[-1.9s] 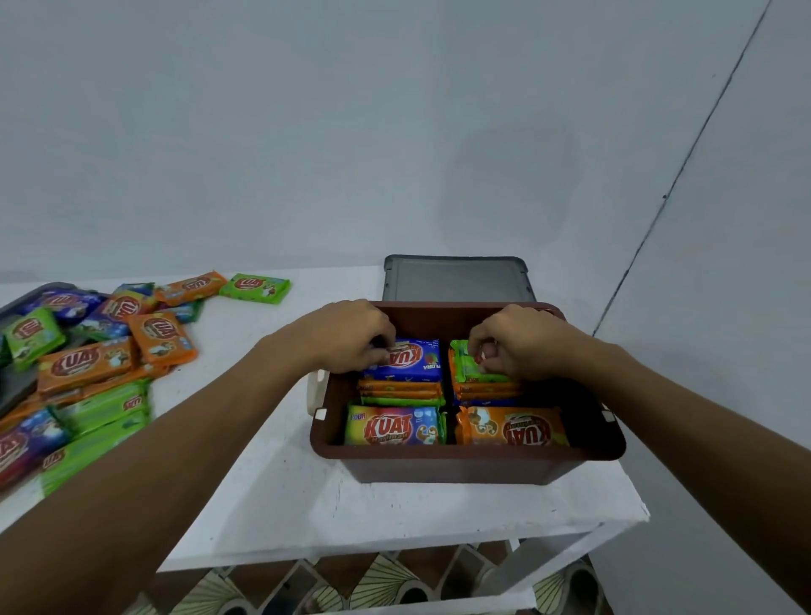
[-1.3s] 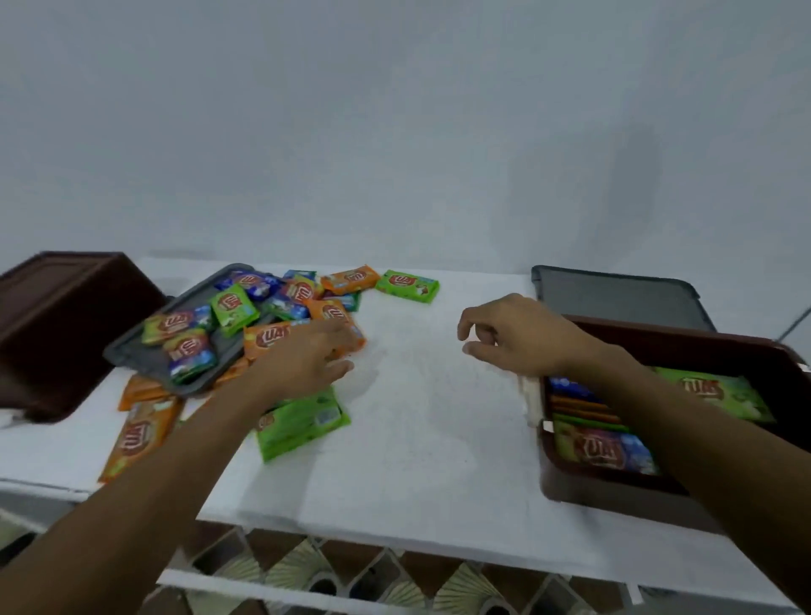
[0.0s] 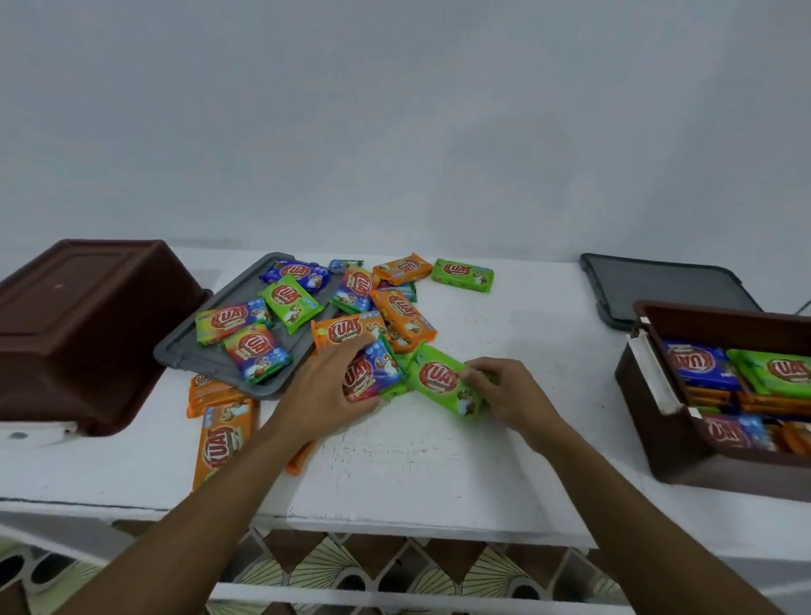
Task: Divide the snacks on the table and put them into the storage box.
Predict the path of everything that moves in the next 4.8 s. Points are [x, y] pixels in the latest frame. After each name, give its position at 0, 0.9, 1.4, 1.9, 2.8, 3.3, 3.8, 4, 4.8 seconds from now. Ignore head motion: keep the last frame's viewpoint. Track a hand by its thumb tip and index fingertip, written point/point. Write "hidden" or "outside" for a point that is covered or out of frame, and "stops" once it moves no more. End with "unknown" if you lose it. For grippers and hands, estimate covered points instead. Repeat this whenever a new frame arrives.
rainbow snack packet: [365, 373] [753, 320] [737, 359] [720, 354] [696, 361] stops
green snack packet: [444, 380] outside outside [804, 364] [791, 370] stops
orange snack packet: [403, 314] [403, 314] [403, 314] [403, 314] [414, 319] [420, 322] [432, 295] [456, 296] [744, 399]
green snack packet: [463, 274] [463, 274] [463, 274] [463, 274] [463, 274] [462, 276] [497, 292] [531, 276] outside
left hand: [386, 400]/[369, 331] [724, 351]/[731, 287] [719, 384]/[722, 333] [714, 382]/[714, 328] [434, 321]/[456, 310] [415, 337]/[430, 298] [447, 303]/[441, 271] [478, 287]/[459, 282] [794, 387]/[751, 372]
right hand: [460, 370]/[455, 377] outside/[810, 322] outside/[789, 335] [800, 395]/[795, 343] [578, 284]/[566, 282] [471, 300]/[478, 271] [492, 308]/[500, 278] [511, 280]/[530, 267] outside

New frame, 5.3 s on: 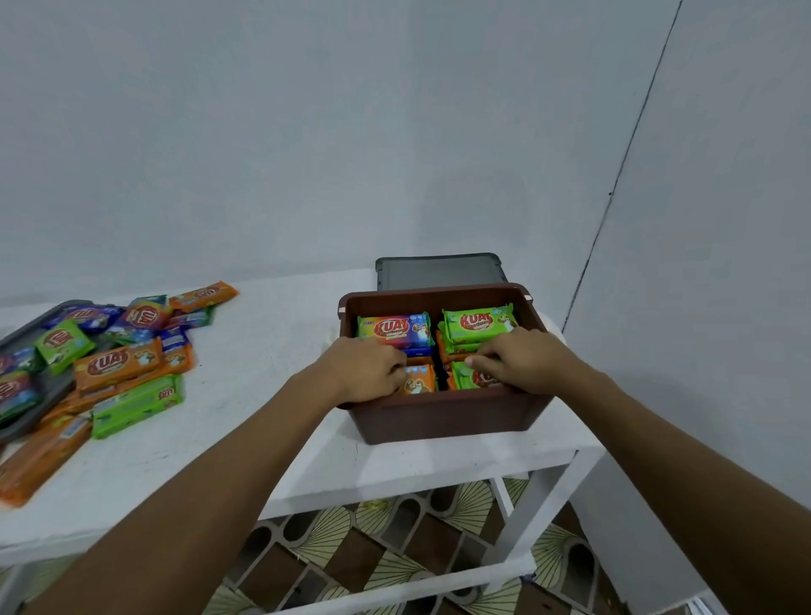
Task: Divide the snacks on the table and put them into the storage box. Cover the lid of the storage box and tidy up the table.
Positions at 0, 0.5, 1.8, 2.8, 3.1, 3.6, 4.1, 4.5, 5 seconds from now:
orange snack packet: [411, 378] [397, 397] [376, 403] stops
green snack packet: [478, 375] [464, 394] [483, 394] [483, 394] [475, 402] [487, 406] stops
left hand: [412, 361]/[409, 356] [402, 381]/[391, 378] [386, 372]/[391, 316] [412, 375]/[426, 383] [384, 342]/[395, 346] [385, 329]/[394, 326] [393, 357]/[397, 332] [399, 281]/[391, 278] [386, 270]/[379, 280]
right hand: [463, 354]/[475, 365] [442, 381]/[452, 380] [465, 356]/[436, 339] [466, 358]/[463, 364] [430, 381]/[432, 402] [431, 395]/[433, 411] [460, 353]/[453, 359] [462, 267]/[457, 273] [477, 277]/[489, 264]

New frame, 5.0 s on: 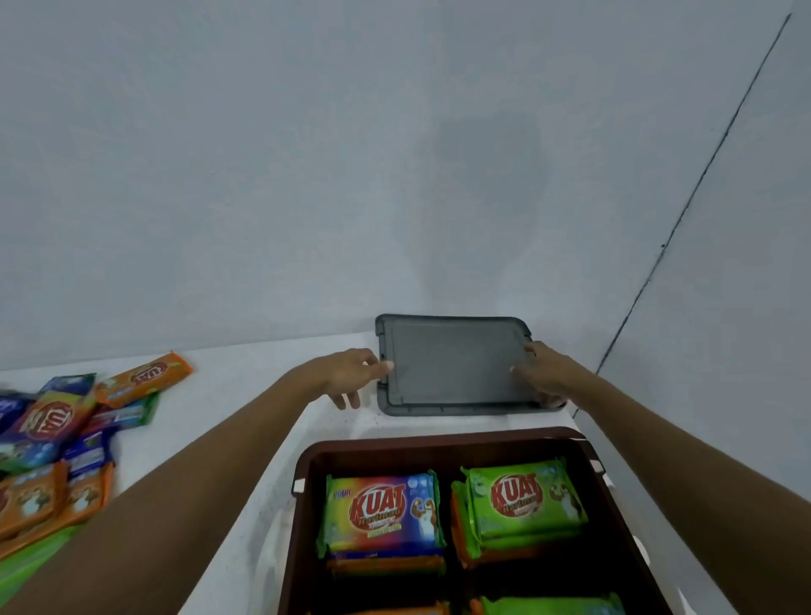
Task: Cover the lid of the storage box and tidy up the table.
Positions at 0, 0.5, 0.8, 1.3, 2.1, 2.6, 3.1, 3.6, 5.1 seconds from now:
gray box lid: [456, 364] [439, 332] [447, 306] [457, 492] [448, 457] [437, 405] [433, 405] [433, 404] [425, 367]
brown storage box: [463, 539] [463, 539] [463, 539] [463, 539] [450, 535] [437, 478] [430, 455] stops
left hand: [392, 360]/[380, 364] [342, 301]/[350, 309] [270, 291]/[326, 312] [332, 504]/[305, 441] [337, 483]/[328, 471] [344, 425]/[313, 406] [357, 431]/[314, 405] [393, 436]/[345, 392] outside
right hand: [510, 365]/[524, 342] [524, 317]/[536, 314] [629, 296]/[568, 312] [605, 505]/[604, 435] [583, 478]/[574, 466] [559, 410]/[573, 406] [541, 421]/[557, 382] [508, 436]/[531, 377] outside

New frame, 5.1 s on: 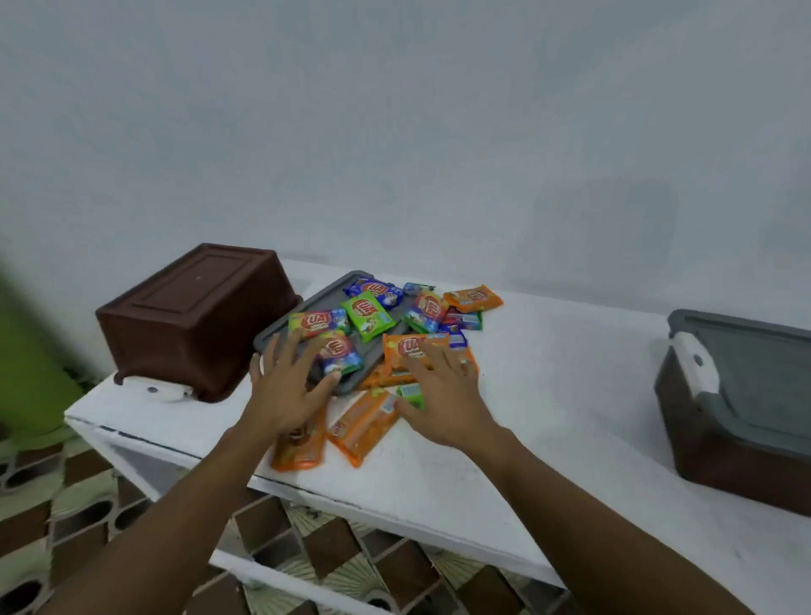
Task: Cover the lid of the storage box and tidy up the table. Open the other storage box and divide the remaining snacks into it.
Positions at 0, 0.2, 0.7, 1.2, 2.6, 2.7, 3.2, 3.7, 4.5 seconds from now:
gray box lid: [336, 327] [337, 330] [358, 327] [374, 328] stops
brown storage box: [196, 320] [196, 320] [196, 320] [196, 320] [198, 322] [188, 328] [162, 353] [170, 324] [178, 332]
rainbow snack packet: [318, 322] [318, 322] [345, 327] [366, 327] [328, 325] stops
rainbow snack packet: [337, 351] [337, 351] [368, 351] [395, 350] [372, 350] stops
green snack packet: [367, 316] [367, 316] [381, 312] [398, 310] stops
orange snack packet: [416, 350] [419, 348] [452, 357] [474, 356] stops
blue snack packet: [375, 290] [375, 290] [387, 288] [398, 288] [408, 290] stops
rainbow snack packet: [427, 311] [427, 311] [433, 311] [447, 315] stops
orange snack packet: [300, 440] [300, 440] [322, 441] [351, 447] [363, 406] stops
orange snack packet: [364, 425] [359, 430] [378, 435] [407, 432] [454, 421] stops
green snack packet: [411, 396] [411, 396] [418, 402] [461, 397] [512, 394] stops
left hand: [335, 373]/[322, 338] [324, 370]/[311, 330] [362, 373]/[348, 335] [388, 377]/[373, 336] [182, 296]/[196, 275] [176, 299]/[192, 284] [147, 275]/[145, 290] [48, 252]/[112, 291] [148, 294]/[179, 274]
right hand: [394, 396]/[401, 355] [350, 394]/[370, 353] [382, 397]/[406, 366] [377, 423]/[413, 382] [161, 360]/[219, 324] [161, 360]/[222, 325] [195, 334]/[212, 340] [247, 308]/[243, 311] [287, 337]/[295, 335]

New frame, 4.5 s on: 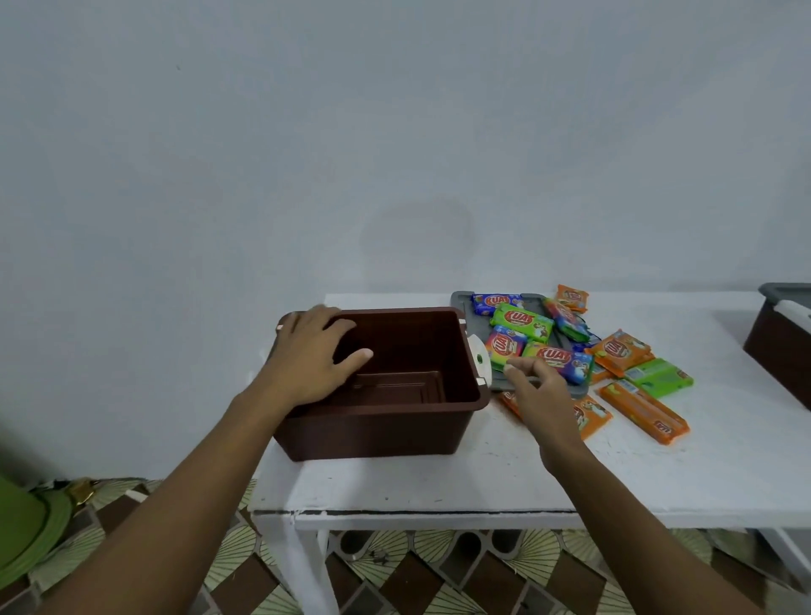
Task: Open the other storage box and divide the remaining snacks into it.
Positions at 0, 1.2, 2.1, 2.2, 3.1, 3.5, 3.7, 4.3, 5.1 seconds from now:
rainbow snack packet: [504, 346] [535, 295] [349, 377] [349, 377] [353, 368] stops
rainbow snack packet: [558, 363] [580, 325] [409, 383] stops
green snack packet: [521, 322] [521, 322] [521, 322] [521, 322] [521, 322] [521, 321] [524, 331] [519, 310] [330, 403]
orange snack packet: [620, 351] [620, 351] [620, 351] [620, 351] [620, 351] [614, 352] [612, 352] [615, 326] [417, 381]
left hand: [370, 346]/[354, 321] [531, 324]/[519, 288] [343, 396]/[351, 366] [344, 392]/[356, 362] [416, 325]/[414, 318] [511, 315]/[511, 303] [525, 330]/[536, 309] [534, 320]/[536, 290] [350, 384]/[345, 386]
right hand: [509, 363]/[507, 360] [582, 349]/[590, 309] [419, 364]/[415, 353] [413, 368]/[400, 356] [485, 313]/[478, 315] [589, 339]/[578, 336] [616, 348]/[598, 331] [614, 348]/[612, 312] [408, 363]/[403, 363]

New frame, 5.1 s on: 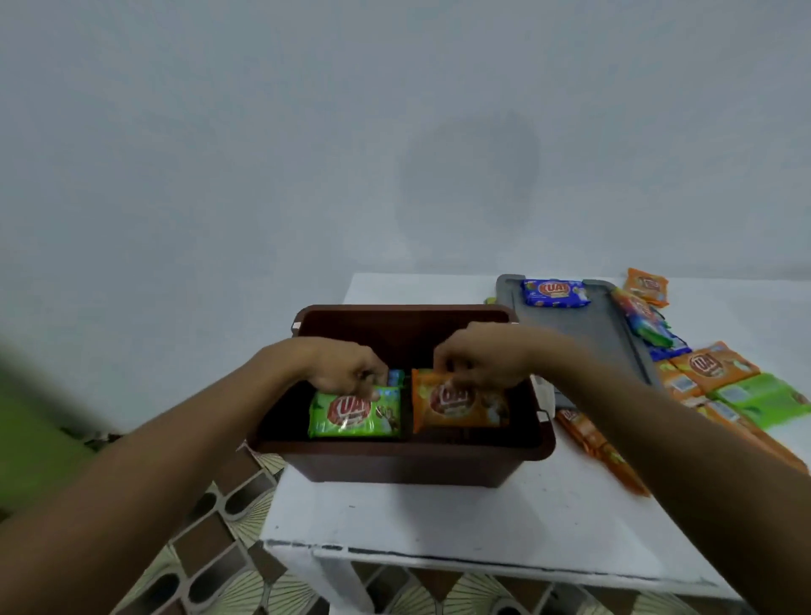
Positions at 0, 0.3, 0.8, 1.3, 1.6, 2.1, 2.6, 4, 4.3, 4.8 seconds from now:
green snack packet: [355, 412] [359, 432] [357, 440] stops
orange snack packet: [457, 401] [442, 434] [451, 440] stops
blue snack packet: [554, 293] [554, 293] [554, 293] [554, 293] [557, 297] [537, 302] [558, 281] [379, 385] [381, 386] [360, 384]
rainbow snack packet: [642, 317] [642, 317] [642, 317] [642, 317] [644, 315] [661, 322] [673, 320] [439, 382] stops
left hand: [377, 397]/[371, 399] [365, 421]/[376, 416] [369, 396]/[378, 404] [517, 312]/[520, 309] [588, 298]/[584, 297] [565, 309]/[560, 271] [587, 300]/[593, 255] [368, 406]/[394, 353] [373, 399]/[393, 348] [383, 398]/[383, 362]
right hand: [447, 380]/[441, 376] [448, 415]/[442, 408] [470, 391]/[463, 383] [625, 335]/[614, 329] [634, 320]/[652, 309] [647, 339]/[688, 306] [655, 334]/[701, 306] [455, 398]/[444, 358] [454, 390]/[445, 353] [453, 372]/[464, 366]

